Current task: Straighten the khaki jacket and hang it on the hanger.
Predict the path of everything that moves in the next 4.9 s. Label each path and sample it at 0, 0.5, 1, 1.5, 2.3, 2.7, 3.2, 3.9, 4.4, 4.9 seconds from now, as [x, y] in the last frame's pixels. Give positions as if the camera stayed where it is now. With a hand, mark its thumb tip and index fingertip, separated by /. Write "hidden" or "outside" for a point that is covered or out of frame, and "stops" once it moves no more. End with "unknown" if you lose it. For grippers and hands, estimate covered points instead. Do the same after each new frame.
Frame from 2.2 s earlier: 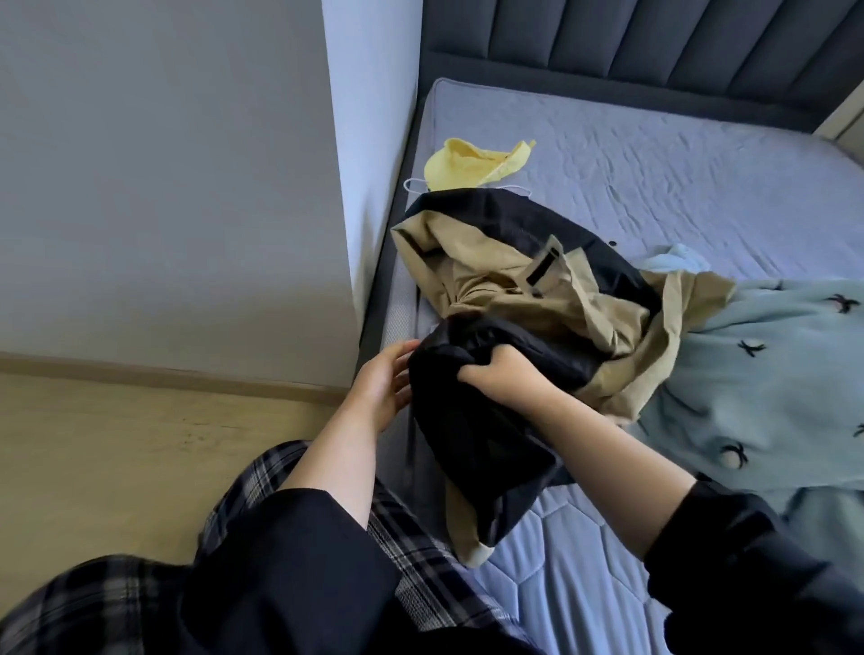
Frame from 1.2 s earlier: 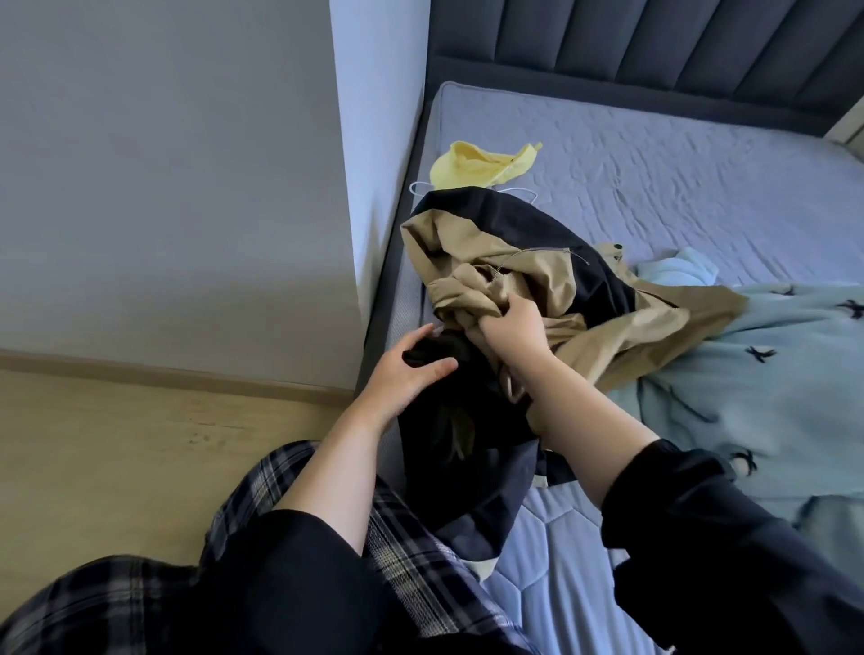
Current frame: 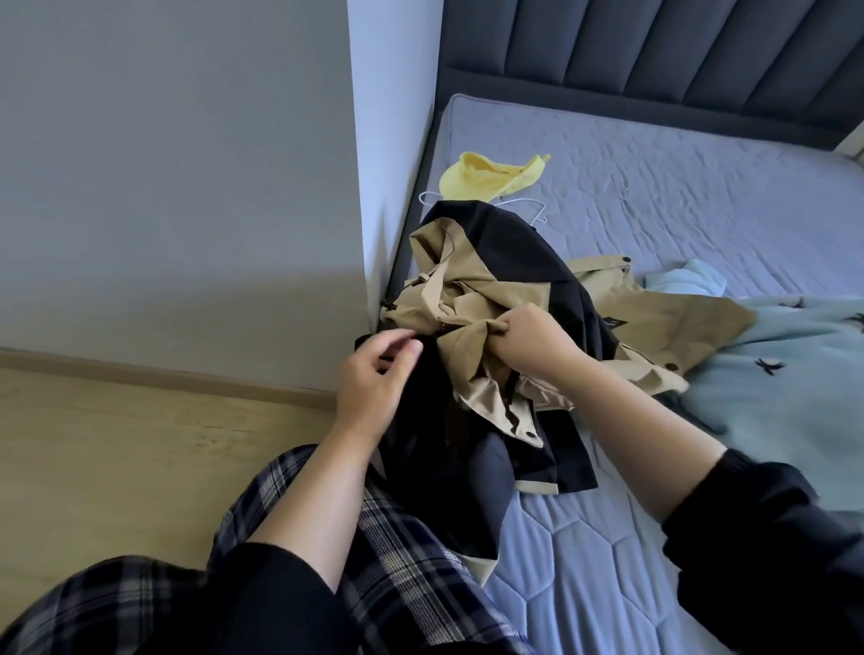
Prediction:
khaki and black jacket: [493, 362] [483, 368] [473, 368] outside hidden hidden outside outside outside outside
left hand: [418, 344]/[420, 333] [425, 360]/[428, 332] [339, 236]/[363, 209] unknown
right hand: [492, 336]/[509, 355] [445, 360]/[452, 367] [467, 230]/[454, 229] unknown

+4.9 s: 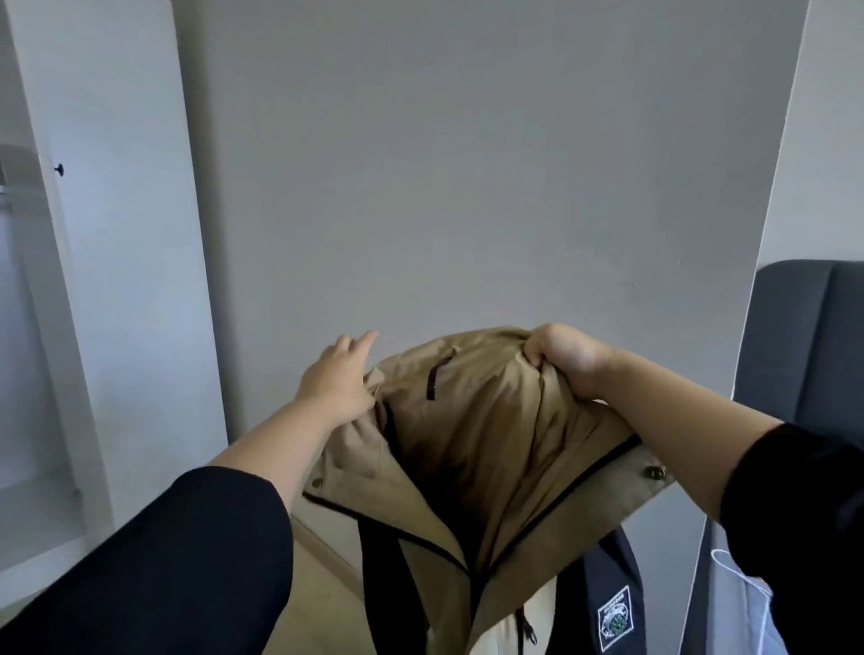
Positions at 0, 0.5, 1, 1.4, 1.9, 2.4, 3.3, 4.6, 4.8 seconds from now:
khaki and black jacket: [486, 520] [496, 547] [486, 548] [462, 570] [459, 582] [486, 590] [497, 598] outside outside
left hand: [364, 397]/[373, 345] [452, 394]/[454, 400] [475, 399]/[474, 412] [480, 372]/[481, 372] [460, 382]/[452, 377] [374, 426]/[381, 425] [406, 410]/[398, 404] outside outside
right hand: [540, 370]/[533, 364] [518, 384]/[487, 373] [570, 373]/[574, 380] [551, 454]/[588, 433] [555, 432]/[556, 432] [584, 405]/[581, 408] [607, 413]/[596, 418] unknown

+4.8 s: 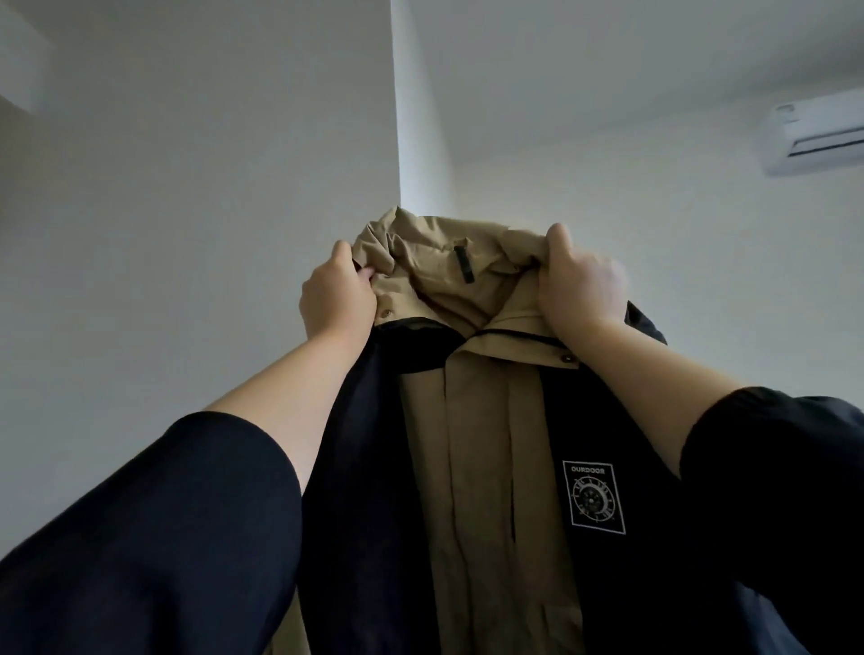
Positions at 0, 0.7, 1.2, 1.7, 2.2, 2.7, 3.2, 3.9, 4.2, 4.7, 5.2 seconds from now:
khaki and black jacket: [486, 473] outside outside outside outside outside outside outside outside outside outside
left hand: [364, 263]/[350, 270] outside outside outside outside outside outside outside outside outside outside
right hand: [565, 266]/[558, 256] outside outside outside outside outside outside outside outside outside outside

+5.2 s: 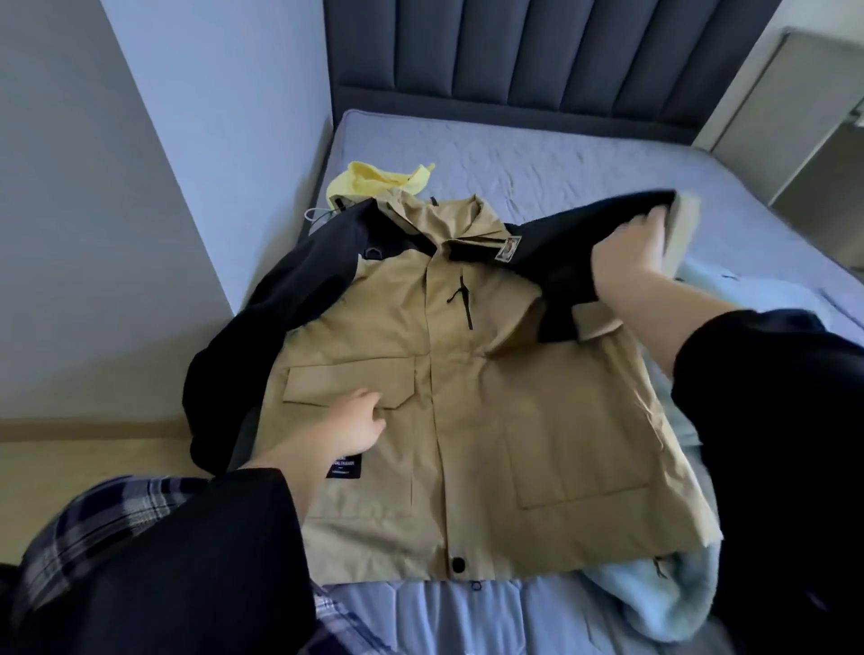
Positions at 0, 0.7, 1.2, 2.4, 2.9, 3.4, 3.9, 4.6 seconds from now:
khaki and black jacket: [452, 385] [457, 382] [457, 382] [457, 382] [452, 366] [452, 377] stops
white wire hanger: [319, 216] [319, 216] [319, 216] [319, 216] [319, 216] [321, 230] [332, 151] [348, 236]
left hand: [383, 412]/[378, 387] [384, 405]/[377, 373] [358, 388]/[359, 361] [329, 313]/[309, 282] [317, 298]/[316, 285] [322, 298]/[319, 285] [330, 304]/[329, 291] [340, 312]/[332, 275]
right hand: [620, 268]/[625, 239] [517, 359]/[520, 331] [427, 381]/[431, 354] [316, 246]/[314, 233] [351, 245]/[369, 250] [336, 253]/[352, 252] [343, 174]/[333, 172] [389, 232]/[376, 234]

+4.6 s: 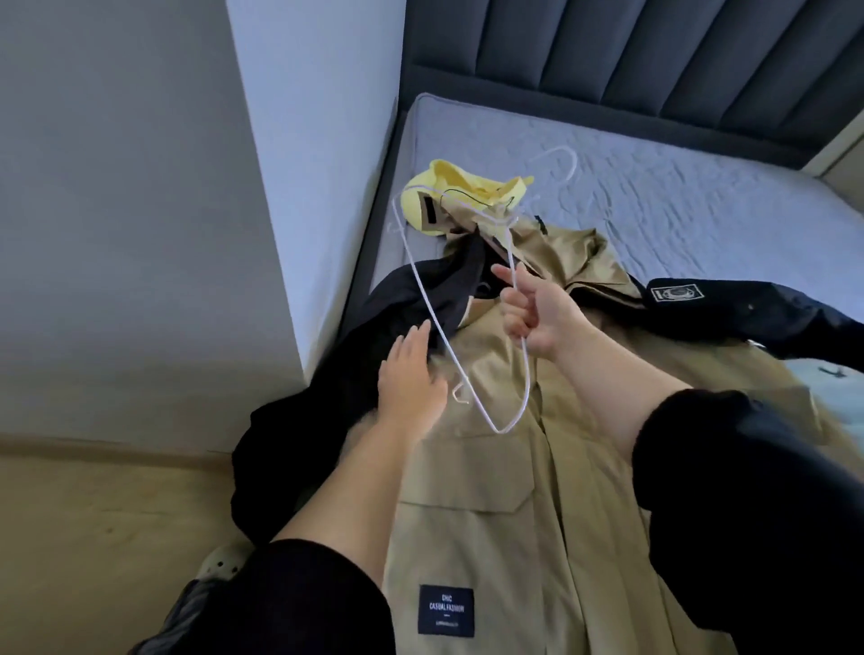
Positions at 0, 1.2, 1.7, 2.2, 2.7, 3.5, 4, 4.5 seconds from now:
khaki and black jacket: [533, 452] [523, 459] [517, 440] [541, 438] [547, 439] [548, 457] [550, 461] [514, 483]
white wire hanger: [479, 290] [529, 372] [535, 367] [723, 354] [863, 309] [811, 343] outside [632, 389]
left hand: [434, 372]/[425, 320] [519, 301]/[519, 253] [471, 266]/[459, 262] [501, 271]/[480, 270] [470, 311]/[462, 302] [439, 303]/[428, 316] [475, 296]/[489, 292] [531, 414]/[584, 408]
right hand: [511, 275]/[495, 277] [572, 391]/[570, 399] [579, 387]/[571, 388] [693, 314]/[707, 326] outside [763, 230]/[776, 244] [819, 179]/[788, 215] [561, 257]/[541, 286]

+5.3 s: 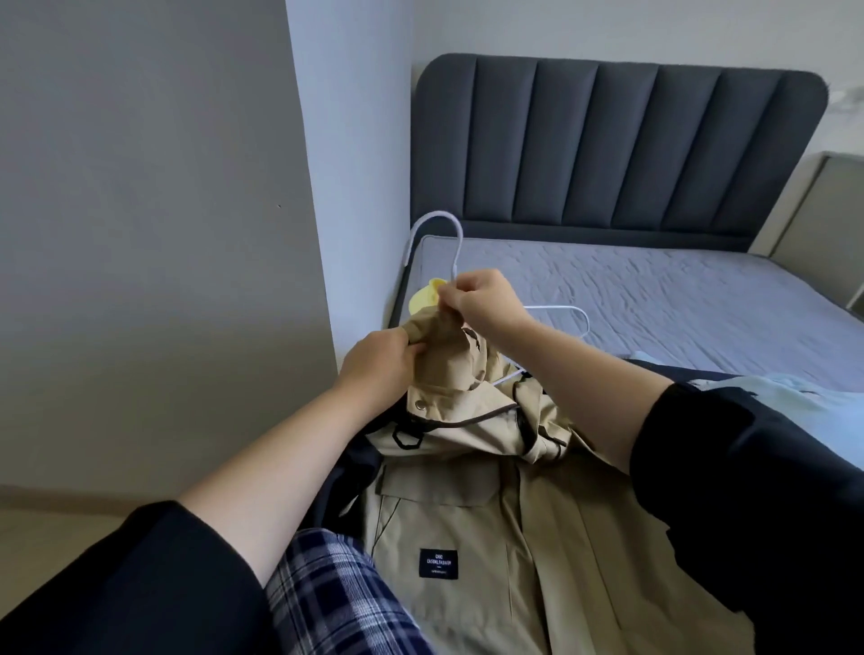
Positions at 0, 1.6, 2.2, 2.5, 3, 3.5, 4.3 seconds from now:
khaki and black jacket: [506, 493] [500, 489] [494, 501] [490, 501] [503, 484] [510, 488] [470, 405]
white wire hanger: [493, 331] [415, 335] [400, 345] [402, 350] [414, 354] [426, 366] [360, 208]
left hand: [413, 337]/[409, 343] [349, 367]/[357, 377] [347, 376]/[351, 387] [351, 379]/[358, 392] [370, 378]/[362, 401] [385, 389]/[370, 413] [345, 235]/[350, 263]
right hand: [444, 286]/[448, 311] [586, 335]/[580, 332] [503, 370]/[515, 363] [495, 387]/[509, 388] [571, 321]/[585, 307] [586, 315]/[586, 309] [433, 235]/[442, 210]

